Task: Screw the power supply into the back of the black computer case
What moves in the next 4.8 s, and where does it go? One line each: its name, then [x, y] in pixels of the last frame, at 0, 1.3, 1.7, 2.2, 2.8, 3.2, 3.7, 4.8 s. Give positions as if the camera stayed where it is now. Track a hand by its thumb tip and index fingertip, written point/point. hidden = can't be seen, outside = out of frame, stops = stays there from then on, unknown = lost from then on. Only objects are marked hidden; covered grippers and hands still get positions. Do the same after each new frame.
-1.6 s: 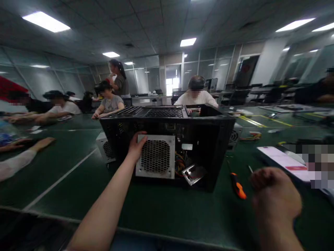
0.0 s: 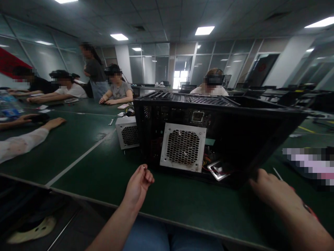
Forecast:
orange and black screwdriver: hidden [292, 247] [216, 187] [181, 174] [209, 175] [177, 188] [162, 178] [195, 179]
small silver screw: [145, 168] [144, 172] [146, 174] [149, 174] [150, 176] [150, 176] [151, 176] hidden
left hand: [144, 165]/[145, 167] [146, 163]/[145, 174] [147, 166]/[147, 177] [150, 167]/[150, 178] [151, 168]/[150, 180] [152, 169]/[152, 181] [152, 170]/[152, 179] [153, 170]/[153, 182]
right hand: [251, 174]/[254, 178] outside/[263, 216] [201, 169]/[193, 168] [172, 167]/[170, 165] [191, 165]/[188, 165] [167, 175]/[166, 173] [161, 168]/[161, 170] [180, 166]/[179, 167]

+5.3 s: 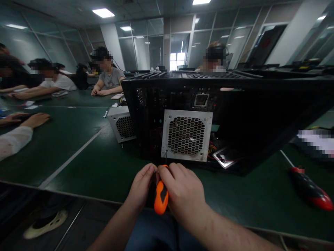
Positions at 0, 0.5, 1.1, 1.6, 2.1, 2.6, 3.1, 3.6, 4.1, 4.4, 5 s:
orange and black screwdriver: [162, 193] [166, 194] [210, 187] [221, 154] [207, 163] [180, 186] [165, 192] [212, 202] [244, 190] [239, 193] [234, 191]
small silver screw: hidden hidden hidden hidden hidden hidden hidden hidden [161, 153] [165, 141] [168, 150]
left hand: [158, 165]/[156, 175] [158, 165]/[157, 176] [155, 164]/[155, 177] [155, 165]/[155, 177] [155, 165]/[156, 177] [155, 166]/[157, 178] [158, 167]/[157, 178] [154, 164]/[156, 177] [158, 153]/[160, 153] [164, 144]/[165, 141] [167, 151]/[168, 149]
right hand: [163, 173]/[158, 173] [164, 175]/[161, 173] [192, 168]/[190, 166] [199, 147]/[197, 151] [188, 157]/[187, 156] [170, 170]/[167, 167] [165, 174]/[161, 170] [189, 181]/[185, 179] [223, 173]/[215, 168] [215, 177]/[211, 172] [211, 176]/[207, 171]

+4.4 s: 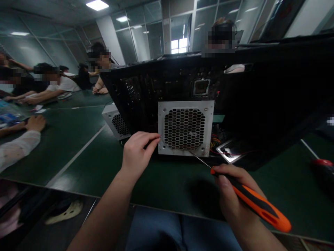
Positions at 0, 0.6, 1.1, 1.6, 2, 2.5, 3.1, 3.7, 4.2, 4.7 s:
orange and black screwdriver: [245, 195] [238, 192] [238, 193] [238, 193] [237, 193] [237, 193] [237, 193] [237, 193] [237, 194] [223, 200]
small silver screw: [160, 137] [164, 146] [164, 149] [166, 148] [167, 146] [167, 145] [163, 146] stops
left hand: [158, 140]/[161, 137] [163, 148]/[165, 145] [164, 149]/[160, 149] [165, 147]/[160, 149] [164, 146]/[160, 150] [166, 145]/[155, 137] [161, 142]/[157, 138] [163, 146]/[158, 137] [162, 145]/[158, 137] [161, 144]/[158, 137]
right hand: [216, 175]/[212, 169] [211, 174]/[207, 169] [212, 173]/[208, 169] [213, 174]/[208, 170] [212, 174]/[207, 170] [211, 174]/[207, 170] [212, 175]/[208, 171] [212, 174]/[207, 170] [212, 173]/[207, 170] [200, 182]/[199, 172]

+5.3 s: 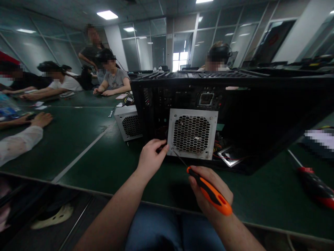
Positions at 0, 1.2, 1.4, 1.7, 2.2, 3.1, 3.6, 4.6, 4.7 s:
orange and black screwdriver: [206, 188] [188, 183] [189, 182] [194, 179] [202, 179] [192, 176] [194, 186] [194, 180] [193, 179]
right hand: [190, 175]/[190, 170] [178, 172]/[178, 167] [178, 167]/[182, 173] [178, 164]/[185, 169] [184, 182]/[184, 163] [205, 195]/[189, 182] [191, 195]/[189, 181] [195, 187]/[187, 181] [194, 187]/[186, 182]

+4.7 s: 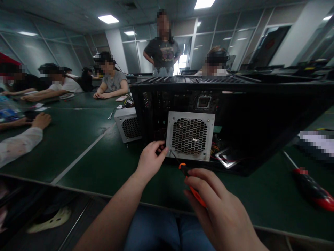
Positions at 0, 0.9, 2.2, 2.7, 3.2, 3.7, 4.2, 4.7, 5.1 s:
orange and black screwdriver: [190, 180] [199, 184] [184, 171] [182, 170] [182, 170] [182, 170] [182, 170] [182, 171] [183, 176]
right hand: [191, 188]/[184, 183] [191, 186]/[196, 177] [201, 197]/[180, 191] [190, 189]/[174, 184] [191, 187]/[176, 182] [188, 188]/[175, 181] [188, 186]/[175, 177] [187, 186]/[174, 179] [186, 187]/[177, 181]

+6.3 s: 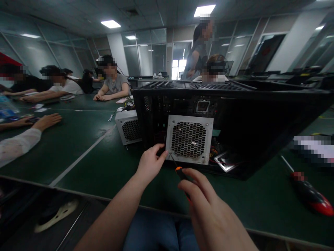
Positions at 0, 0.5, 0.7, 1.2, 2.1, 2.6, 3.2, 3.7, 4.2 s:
orange and black screwdriver: [182, 175] [180, 179] [181, 178] [187, 184] [194, 183] [197, 184] [197, 179] [189, 183] [187, 173]
right hand: [199, 202]/[177, 184] [200, 199]/[176, 188] [194, 193]/[178, 187] [188, 187]/[182, 179] [190, 185]/[192, 176] [190, 181]/[195, 185] [192, 179]/[190, 165] [199, 196]/[181, 182] [207, 192]/[184, 178]

